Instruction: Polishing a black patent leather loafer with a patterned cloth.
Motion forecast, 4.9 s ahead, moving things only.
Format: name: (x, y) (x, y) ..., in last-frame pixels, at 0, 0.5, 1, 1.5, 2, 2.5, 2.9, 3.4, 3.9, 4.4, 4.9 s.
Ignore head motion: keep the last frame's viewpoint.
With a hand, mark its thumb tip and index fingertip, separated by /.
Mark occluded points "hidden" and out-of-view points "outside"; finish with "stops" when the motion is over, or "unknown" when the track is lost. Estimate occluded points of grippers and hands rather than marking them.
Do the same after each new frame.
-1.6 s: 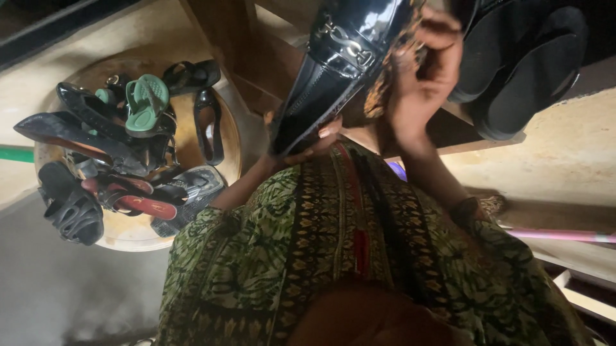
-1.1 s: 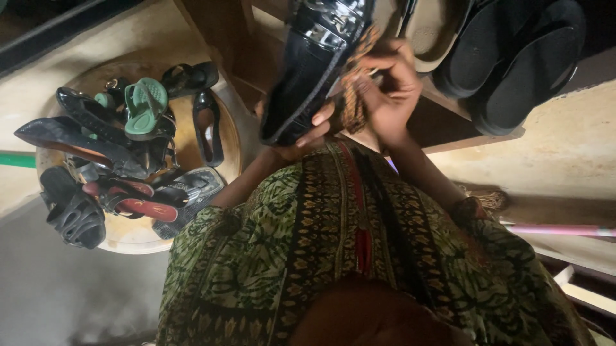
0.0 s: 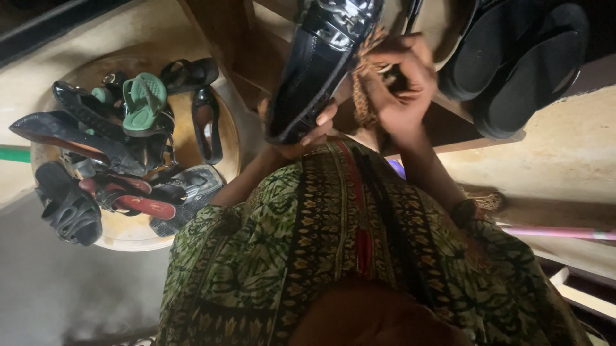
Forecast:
black patent leather loafer: (320, 50) (335, 53) (336, 59) (333, 58) (342, 63) (334, 62) (321, 58) (306, 55) (306, 64) (320, 75) (309, 68)
orange and black patterned cloth: (366, 82) (373, 68) (366, 79) (368, 81) (379, 72) (368, 76) (351, 105) (330, 118) (325, 103) (359, 50) (353, 74)
left hand: (265, 104)/(331, 95) (273, 110)/(339, 103) (286, 118)/(330, 121) (291, 116)/(328, 111) (279, 120)/(316, 117) (283, 118)/(322, 116) (274, 108)/(319, 107) (284, 95)/(307, 91) (280, 86)/(312, 86) (280, 88)/(301, 90) (289, 104)/(304, 110)
right hand: (369, 67)/(373, 61) (376, 54)/(385, 46) (367, 69)/(374, 58) (372, 64)/(378, 58) (376, 65)/(391, 56) (372, 57)/(380, 55) (344, 105)/(347, 97) (324, 138)/(329, 122) (328, 113)/(325, 99) (361, 48)/(380, 36) (354, 71)/(355, 57)

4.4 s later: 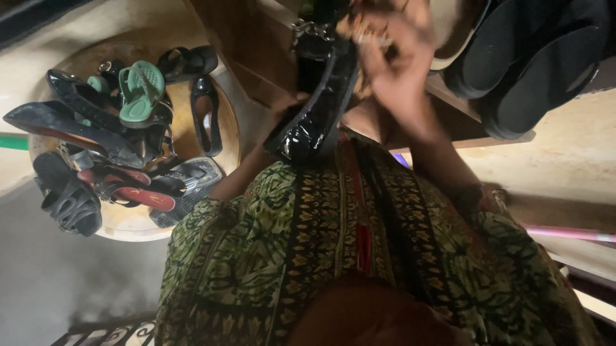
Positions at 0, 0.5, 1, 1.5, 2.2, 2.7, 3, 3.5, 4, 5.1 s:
black patent leather loafer: (323, 65) (312, 58) (267, 50) (286, 59) (301, 65) (323, 71) (313, 65) (284, 53) (288, 30) (340, 41)
orange and black patterned cloth: (366, 40) (359, 65) (321, 117) (322, 118) (318, 105) (341, 87) (351, 80) (362, 63) (313, 68) hidden
left hand: (282, 79)/(304, 80) (290, 95)/(306, 102) (249, 69)/(272, 62) (287, 93)/(273, 74) (281, 86)/(299, 88) (310, 111)/(330, 100) (306, 105)/(323, 96) (284, 72)/(279, 34) (319, 85)/(279, 29) (333, 87)/(322, 14)
right hand: (368, 38)/(389, 25) (360, 63)/(362, 48) (315, 114)/(310, 113) (315, 114)/(314, 112) (321, 98)/(317, 94) unknown

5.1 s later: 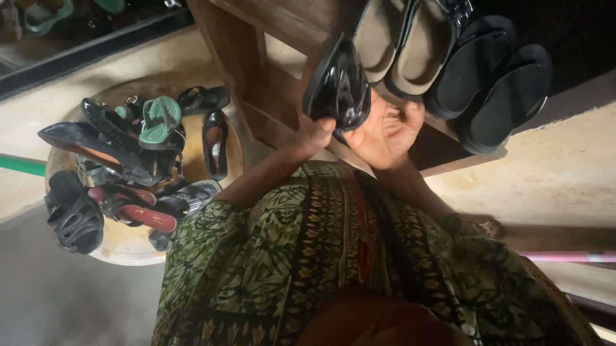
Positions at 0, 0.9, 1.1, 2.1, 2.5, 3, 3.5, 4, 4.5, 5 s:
black patent leather loafer: (338, 86) (347, 106) (340, 99) (353, 104) (364, 108) (355, 101) (354, 109) (340, 95) (345, 108) (308, 87)
left hand: (331, 123)/(323, 66) (346, 131)/(365, 74) (325, 120)/(342, 67) (338, 122)/(363, 70) (346, 132)/(371, 83) (338, 109)/(359, 66) (333, 117)/(358, 78) (325, 98)/(342, 61) (336, 128)/(352, 65) (287, 101)/(306, 45)
right hand: (412, 101)/(354, 85) (426, 111)/(353, 87) (409, 121)/(353, 95) (430, 117)/(377, 74) (431, 136)/(388, 69) (380, 104)/(362, 78) (390, 134)/(364, 76) (342, 118)/(337, 94) (380, 123)/(343, 89) (323, 139)/(317, 108)

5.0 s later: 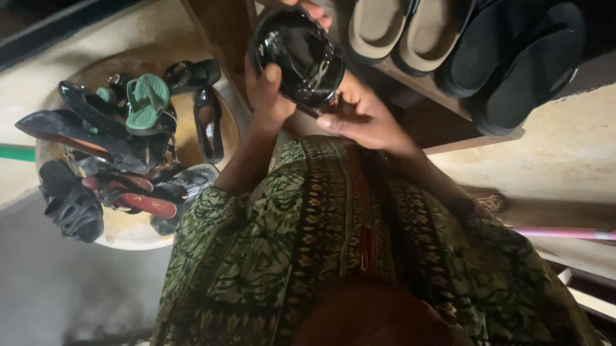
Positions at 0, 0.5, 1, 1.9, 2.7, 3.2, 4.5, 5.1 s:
black patent leather loafer: (298, 60) (275, 48) (297, 51) (362, 42) (418, 67) (277, 29) (427, 43) (412, 40)
orange and black patterned cloth: (332, 99) (332, 85) hidden hidden hidden (345, 92) (322, 109) (328, 91)
left hand: (274, 79)/(293, 9) (223, 33)/(245, 11) (257, 36)/(282, 12) (322, 68)/(314, 26) (368, 86)/(359, 34) (256, 21)/(248, 3) (348, 68)/(332, 13) (321, 53)/(309, 7)
right hand: (320, 118)/(312, 83) (331, 99)/(330, 75) (306, 136)/(310, 91) (320, 103)/(327, 87) (343, 109)/(337, 102) (365, 94)/(349, 81) (333, 113)/(332, 100) (344, 101)/(337, 94)

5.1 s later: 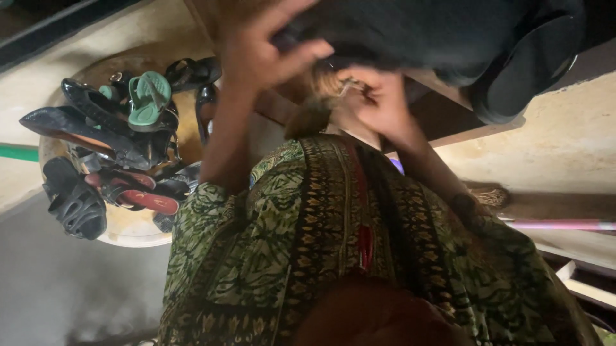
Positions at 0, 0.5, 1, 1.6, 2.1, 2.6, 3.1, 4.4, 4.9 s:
black patent leather loafer: (414, 31) (289, 30) (387, 26) (412, 43) (262, 32) (286, 36) (313, 37) (330, 44) (325, 43)
orange and black patterned cloth: (329, 85) (353, 79) (335, 87) (331, 100) (344, 58) (368, 65) (367, 67) (377, 63) (372, 61)
left hand: (321, 45)/outside (251, 27)/(254, 4) (304, 39)/outside (335, 61)/(322, 11) (240, 42)/(247, 20) (253, 40)/(312, 9) (282, 55)/(310, 59) (299, 57)/(326, 44) (298, 50)/(327, 43)
right hand: (345, 95)/(338, 87) (373, 93)/(363, 79) (346, 100)/(343, 80) (323, 109)/(323, 101) (340, 91)/(349, 90) (359, 93)/(373, 97) (378, 96)/(378, 80) (366, 66)/(375, 43) (364, 65)/(367, 59)

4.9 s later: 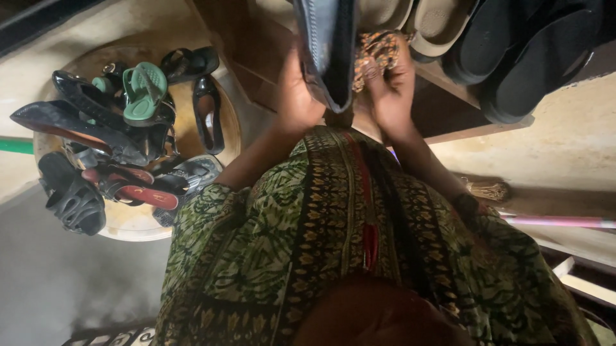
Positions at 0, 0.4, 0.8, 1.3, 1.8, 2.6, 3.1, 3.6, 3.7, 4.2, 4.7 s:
black patent leather loafer: (327, 37) (325, 40) (337, 58) (318, 66) (330, 77) (339, 80) (316, 76) (297, 61) (304, 61) (331, 51) (325, 41)
orange and black patterned cloth: (375, 56) (375, 69) (390, 67) (356, 103) (380, 55) (402, 47) (364, 75) (343, 106) (342, 109) (338, 104) (330, 75)
left hand: (299, 43)/(330, 36) (295, 47)/(326, 38) (320, 96)/(362, 99) (322, 144)/(315, 109) (305, 95)/(353, 104) (309, 120)/(339, 120) (318, 111)/(339, 99) (299, 80)/(319, 57) (276, 58)/(309, 46) (310, 57)/(297, 27) (309, 66)/(296, 29)
right hand: (368, 60)/(370, 53) (364, 73)/(369, 60) (386, 67)/(402, 63) (345, 108)/(358, 102) (387, 48)/(411, 36) (412, 42)/(434, 30) (360, 83)/(383, 49) (333, 123)/(333, 108) (329, 115)/(335, 106) (329, 108)/(338, 97) (335, 86)/(338, 68)

